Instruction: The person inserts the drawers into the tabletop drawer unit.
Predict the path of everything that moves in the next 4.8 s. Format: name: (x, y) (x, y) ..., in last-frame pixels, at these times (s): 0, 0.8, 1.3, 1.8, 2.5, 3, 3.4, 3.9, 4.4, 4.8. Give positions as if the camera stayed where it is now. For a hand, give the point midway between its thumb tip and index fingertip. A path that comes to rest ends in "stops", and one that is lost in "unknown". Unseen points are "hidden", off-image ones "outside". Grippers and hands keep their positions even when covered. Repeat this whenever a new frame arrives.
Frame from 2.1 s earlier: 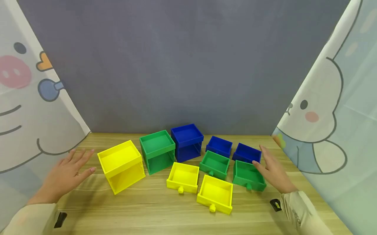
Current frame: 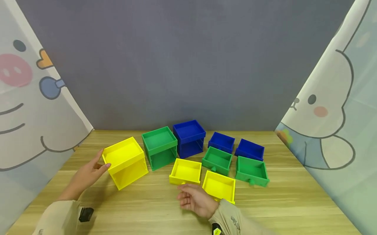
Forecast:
yellow plastic drawer with knob: (186, 173) (186, 173) (185, 173) (181, 174) (172, 177) (161, 181) (154, 185) (146, 189) (140, 187) (140, 185)
right hand: (176, 193) (180, 190) (180, 189) (176, 190) (171, 194) (161, 200) (155, 203) (147, 209) (141, 207) (140, 203)

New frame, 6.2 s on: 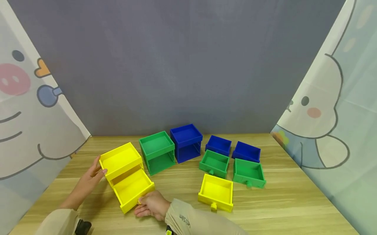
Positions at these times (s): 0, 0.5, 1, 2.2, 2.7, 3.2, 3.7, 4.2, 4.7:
yellow plastic drawer with knob: (134, 190) (134, 190) (134, 191) (133, 189) (133, 188) (132, 186) (130, 184) (129, 183) (129, 181)
right hand: (133, 208) (133, 209) (132, 210) (131, 207) (133, 206) (134, 200) (132, 198) (130, 194) (129, 195)

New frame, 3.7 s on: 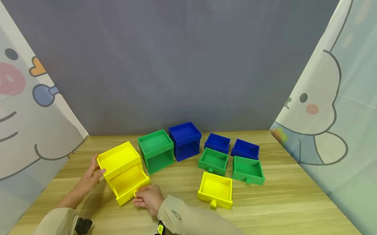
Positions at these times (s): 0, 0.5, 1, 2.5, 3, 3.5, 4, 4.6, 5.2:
right hand: (131, 197) (129, 193) (128, 194) (126, 194) (125, 193) (125, 191) (125, 190) (125, 191) (149, 202)

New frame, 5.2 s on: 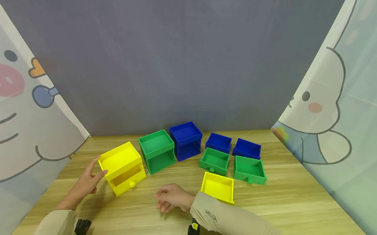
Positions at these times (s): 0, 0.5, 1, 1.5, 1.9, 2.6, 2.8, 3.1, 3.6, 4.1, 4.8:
yellow plastic drawer with knob: (217, 188) (217, 188) (217, 188) (218, 188) (220, 186) (220, 186) (220, 186) (218, 186) (211, 188) (201, 190) (194, 184)
right hand: (151, 203) (187, 209) (208, 223) (220, 221) (223, 209) (220, 207) (219, 207) (218, 208) (215, 208) (207, 210) (199, 204)

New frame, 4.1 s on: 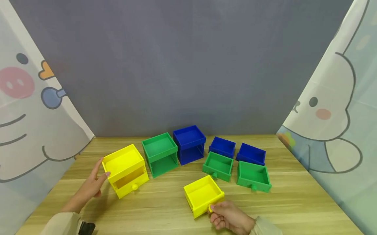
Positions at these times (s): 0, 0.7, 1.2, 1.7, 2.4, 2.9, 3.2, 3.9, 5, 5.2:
yellow plastic drawer with knob: (203, 195) (196, 189) (186, 184) (169, 184) (144, 186) (135, 189) (135, 187) stops
right hand: (209, 216) (201, 210) (190, 204) (173, 203) (148, 205) (137, 209) (135, 209) (134, 209) (130, 206) (131, 207)

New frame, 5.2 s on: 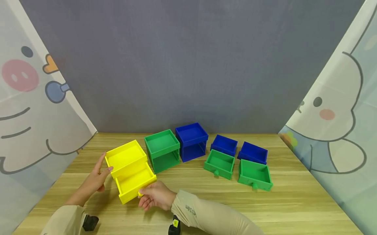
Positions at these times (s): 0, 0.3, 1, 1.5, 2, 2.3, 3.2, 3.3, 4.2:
right hand: (133, 202) (134, 199) (134, 196) (135, 195) (135, 192) (134, 190) (132, 186) (131, 186) (129, 182)

